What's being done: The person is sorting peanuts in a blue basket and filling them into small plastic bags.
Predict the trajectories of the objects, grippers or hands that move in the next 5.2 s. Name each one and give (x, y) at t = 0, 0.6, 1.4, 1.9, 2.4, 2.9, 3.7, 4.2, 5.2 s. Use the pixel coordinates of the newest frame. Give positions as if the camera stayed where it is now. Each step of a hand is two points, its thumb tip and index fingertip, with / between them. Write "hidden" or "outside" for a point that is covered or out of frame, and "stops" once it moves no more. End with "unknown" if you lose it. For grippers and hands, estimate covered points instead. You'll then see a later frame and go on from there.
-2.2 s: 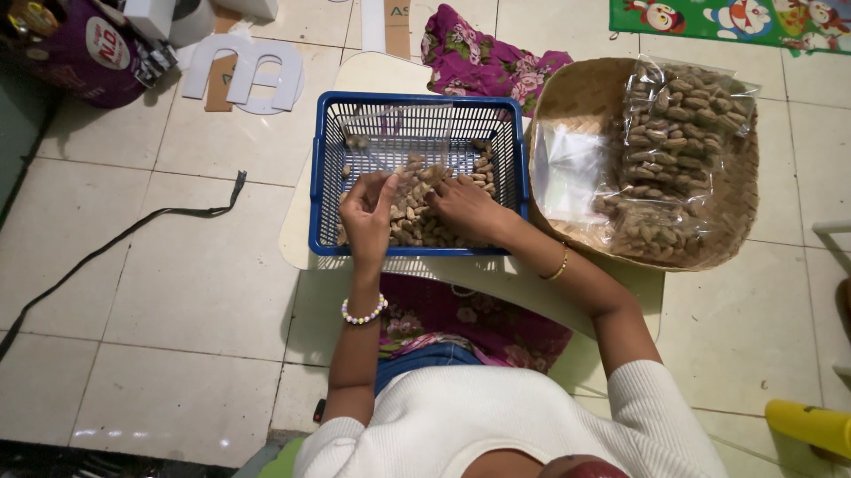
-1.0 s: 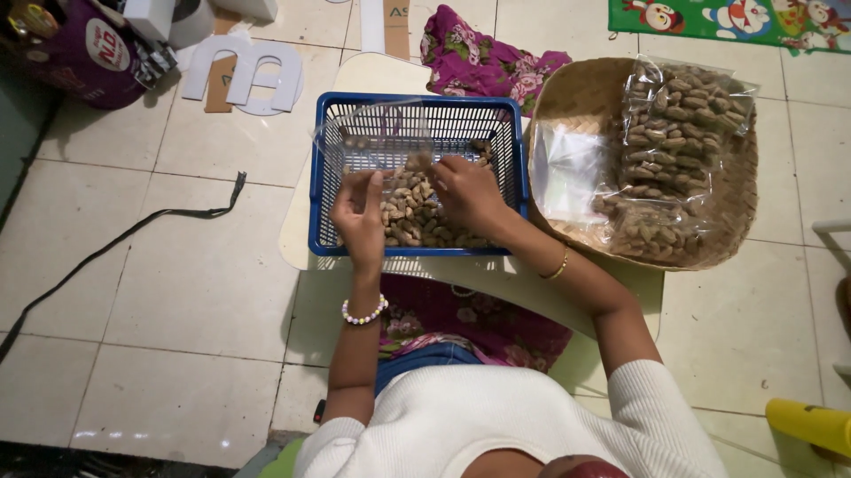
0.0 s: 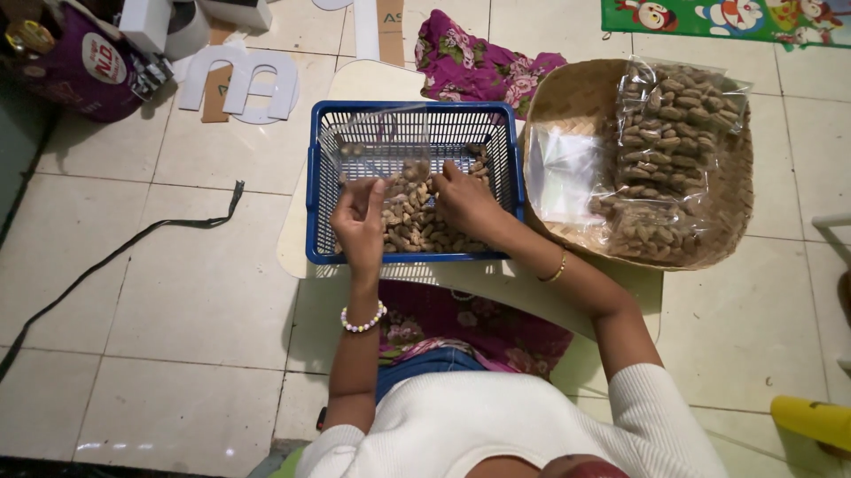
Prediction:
right hand: (444, 195)/(440, 188) (449, 170)/(441, 161) (439, 171)/(429, 137) (421, 184)/(420, 161) (425, 185)/(424, 166) (427, 184)/(423, 167) (422, 184)/(418, 166) (422, 182)/(420, 167) (437, 218)/(438, 197)

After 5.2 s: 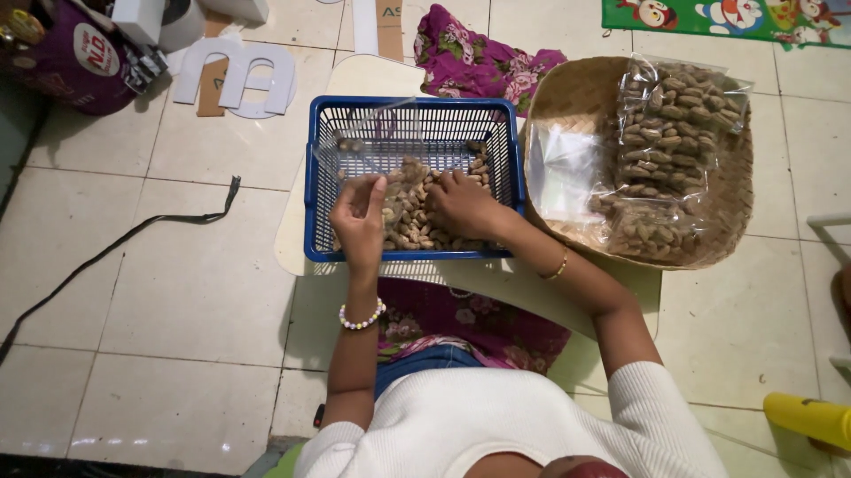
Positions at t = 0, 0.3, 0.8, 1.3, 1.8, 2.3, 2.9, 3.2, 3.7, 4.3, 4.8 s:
right hand: (435, 215)/(437, 193) (434, 228)/(432, 194) (435, 228)/(440, 204) (433, 235)/(438, 211) (432, 228)/(423, 213) (432, 223)/(420, 215) (435, 224)/(422, 215) (432, 221)/(419, 213) (438, 220)/(419, 212) stops

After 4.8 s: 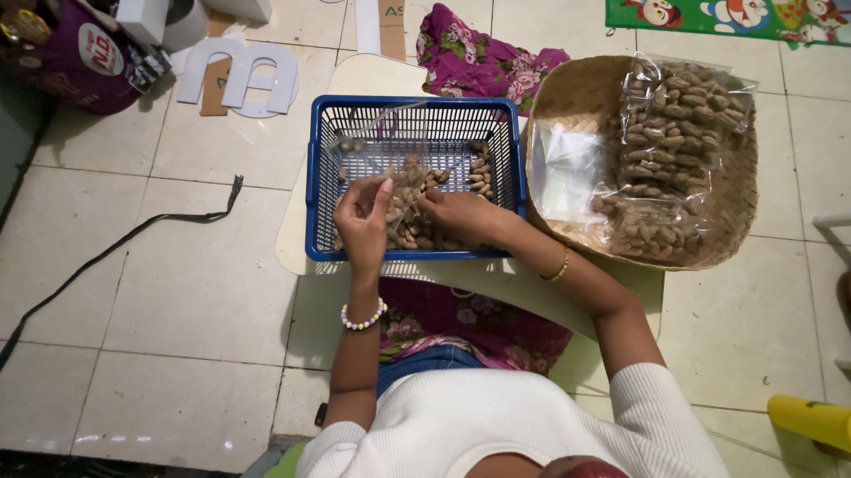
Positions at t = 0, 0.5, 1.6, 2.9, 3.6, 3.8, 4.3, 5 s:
right hand: (441, 221)/(426, 209) (434, 218)/(433, 210) (436, 224)/(431, 214) (433, 223)/(418, 214) (436, 221)/(417, 214) (436, 222)/(418, 214) (437, 224)/(428, 215) (394, 355)/(364, 380)

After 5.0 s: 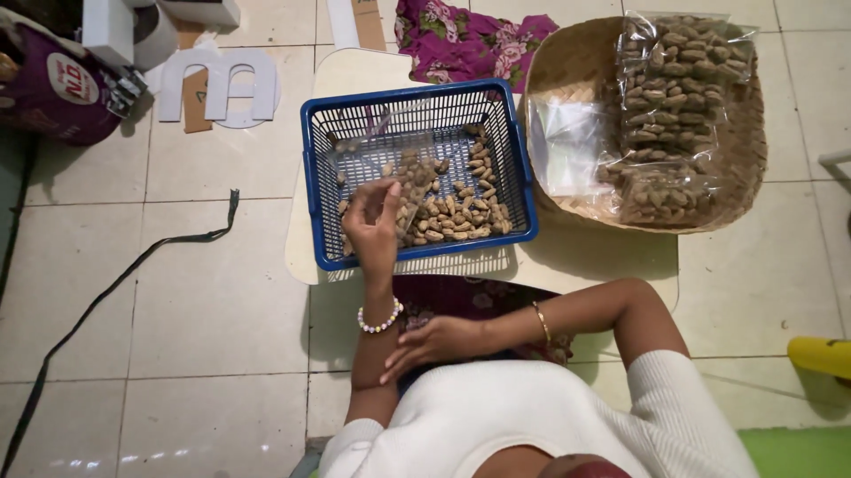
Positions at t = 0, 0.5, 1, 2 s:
right hand: (412, 350)/(385, 377) (413, 346)/(390, 363) (412, 357)/(387, 374) (438, 239)/(428, 229)

